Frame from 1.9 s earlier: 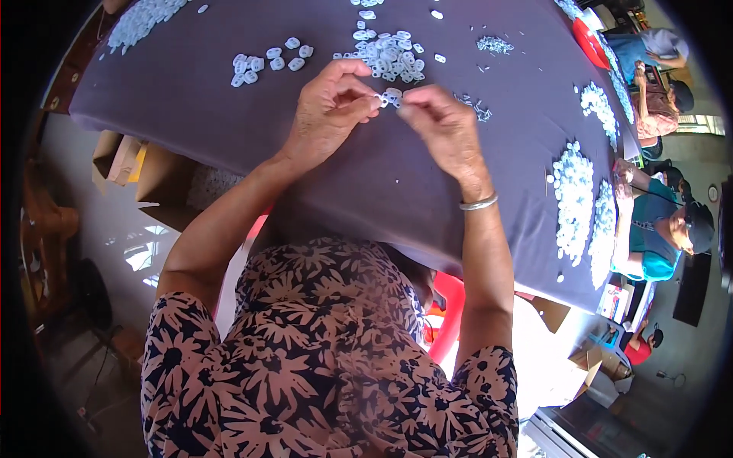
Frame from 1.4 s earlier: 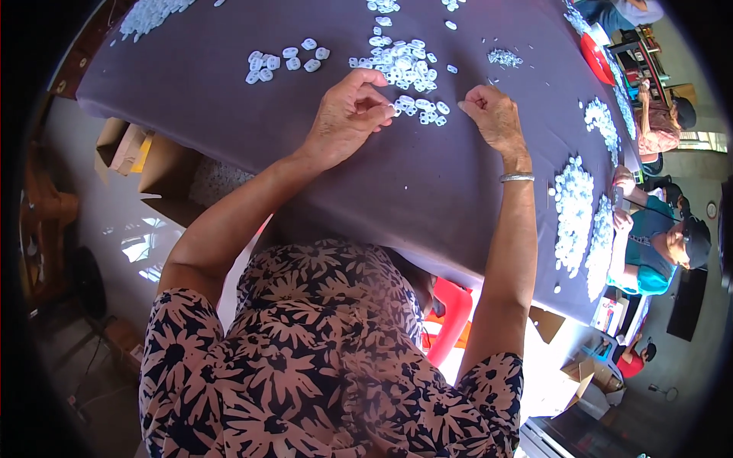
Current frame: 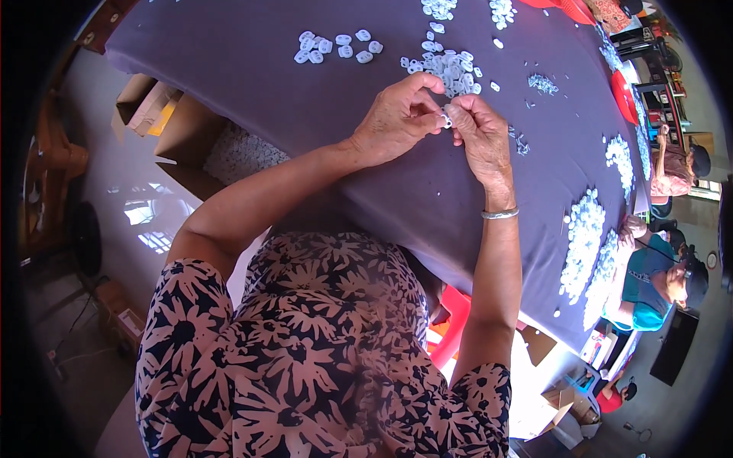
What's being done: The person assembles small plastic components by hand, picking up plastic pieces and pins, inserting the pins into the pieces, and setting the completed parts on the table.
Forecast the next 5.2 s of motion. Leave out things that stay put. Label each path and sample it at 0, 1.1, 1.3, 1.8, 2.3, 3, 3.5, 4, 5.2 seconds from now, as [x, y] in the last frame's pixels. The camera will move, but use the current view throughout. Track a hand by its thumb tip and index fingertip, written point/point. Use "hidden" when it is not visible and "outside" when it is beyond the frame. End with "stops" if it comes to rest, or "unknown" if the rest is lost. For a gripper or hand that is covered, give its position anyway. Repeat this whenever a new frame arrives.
small white plastic insert: [447, 119] [434, 109] [435, 109] [436, 111] [438, 114] [439, 114] [446, 126] [445, 122] hidden
white oval plastic shell: hidden hidden hidden [484, 125] [497, 119] [499, 128] [464, 111] [457, 111] [453, 117]
left hand: [444, 121]/[443, 94] [431, 107]/[430, 89] [429, 106]/[429, 89] [431, 107]/[432, 90] [431, 111]/[434, 94] [432, 111]/[434, 95] [441, 123]/[442, 102] stops
right hand: [450, 106]/[449, 113] [507, 111]/[503, 113] [500, 118]/[499, 114] [483, 126]/[488, 119] [495, 120]/[498, 116] [497, 130]/[502, 128] [467, 112]/[464, 105] [462, 112]/[459, 105] [443, 128]/[454, 112]

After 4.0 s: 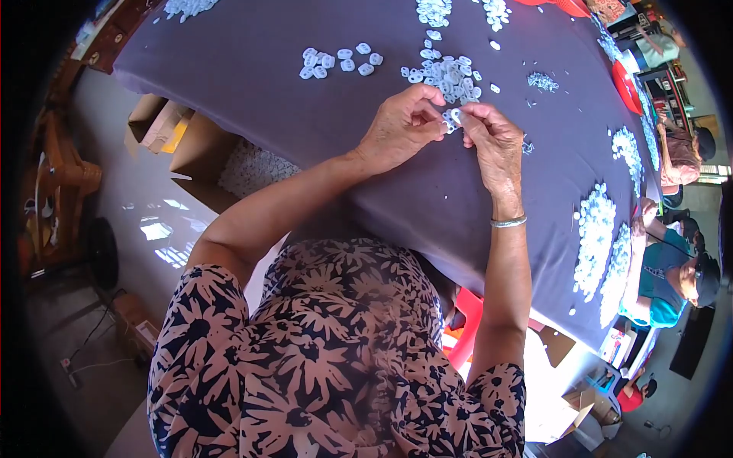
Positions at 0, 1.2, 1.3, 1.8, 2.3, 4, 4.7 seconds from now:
white oval plastic shell: [456, 116] [453, 122] [453, 123] [447, 128] [445, 139] [362, 55] [362, 55]
left hand: [445, 127]/[444, 106] [444, 124]/[445, 108] [445, 122]/[446, 106] [442, 128]/[446, 111] [438, 131]/[456, 119] [424, 78]/[412, 118] [434, 94]/[425, 121]
right hand: [464, 116]/[460, 110] [447, 133]/[455, 117] [447, 133]/[456, 116] [437, 139]/[448, 117] [434, 143]/[450, 134] [464, 121]/[469, 113] [467, 131]/[469, 119]

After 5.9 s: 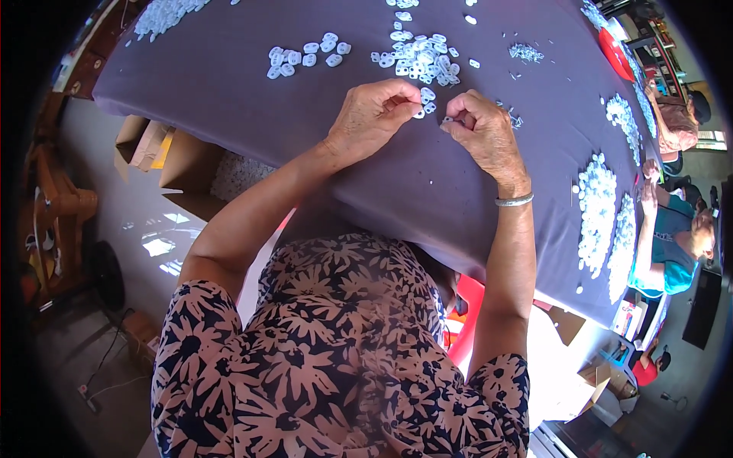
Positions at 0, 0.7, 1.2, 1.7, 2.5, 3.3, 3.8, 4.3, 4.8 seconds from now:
small white plastic insert: [448, 120] [414, 102] [420, 103] [426, 110] [428, 108] [425, 108] [420, 105] [422, 103] [378, 63]
left hand: [414, 109]/[418, 105] [406, 97]/[411, 85] [414, 102]/[418, 97] [420, 103]/[422, 108] [424, 111]/[425, 91] [420, 109]/[415, 80] [413, 106]/[410, 81] [409, 103]/[410, 76] [372, 65]/[367, 41]
right hand: [448, 125]/[452, 113] [422, 102]/[420, 96] [428, 102]/[431, 88] [515, 104]/[519, 109] [441, 95]/[437, 91] [430, 99]/[425, 98] [427, 95]/[421, 97] [443, 92]/[426, 95] [441, 91]/[436, 89]

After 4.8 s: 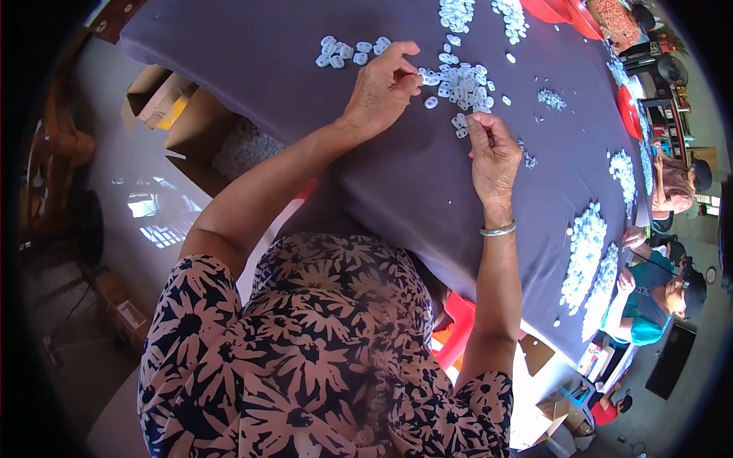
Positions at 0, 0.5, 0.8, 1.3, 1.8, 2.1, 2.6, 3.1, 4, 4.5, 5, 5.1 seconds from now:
small white plastic insert: [424, 79] [420, 70] [425, 70] [419, 66] [442, 91] [455, 128] [456, 143] [455, 144] [452, 144] hidden hidden hidden
white oval plastic shell: [431, 102] [426, 99] [417, 106] [412, 109] [446, 136] [478, 129] [471, 131] [467, 133] [457, 138] [459, 144] stops
left hand: [418, 80]/[419, 55] [416, 72]/[411, 49] [415, 71]/[411, 49] [415, 67]/[411, 43] [437, 93]/[434, 67] [451, 127]/[452, 101] [449, 140]/[458, 112] [448, 139]/[459, 111] [452, 138]/[455, 112] [447, 143]/[457, 118] [456, 142]/[459, 116] [455, 141]/[459, 116]
right hand: [474, 120]/[470, 117] [427, 99]/[440, 100] [423, 109]/[429, 102] [417, 110]/[422, 101] [451, 136]/[452, 131] [476, 132]/[471, 130] [475, 127]/[470, 127] [473, 130]/[467, 131] [456, 139]/[456, 137] [448, 154]/[458, 139] stops

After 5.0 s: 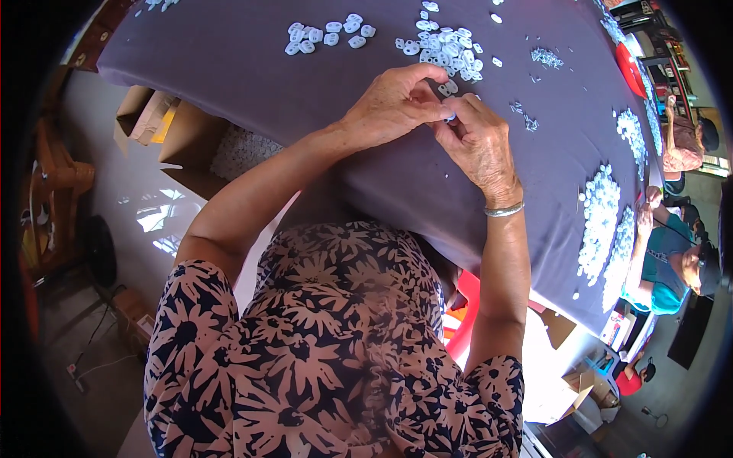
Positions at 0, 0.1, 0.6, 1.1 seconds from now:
left hand: [446, 111]/[446, 84] [445, 110]/[446, 84] [442, 111]/[453, 91] [444, 113]/[464, 101]
right hand: [440, 120]/[447, 108] [437, 121]/[446, 109] [431, 124]/[450, 117] [433, 126]/[450, 124]

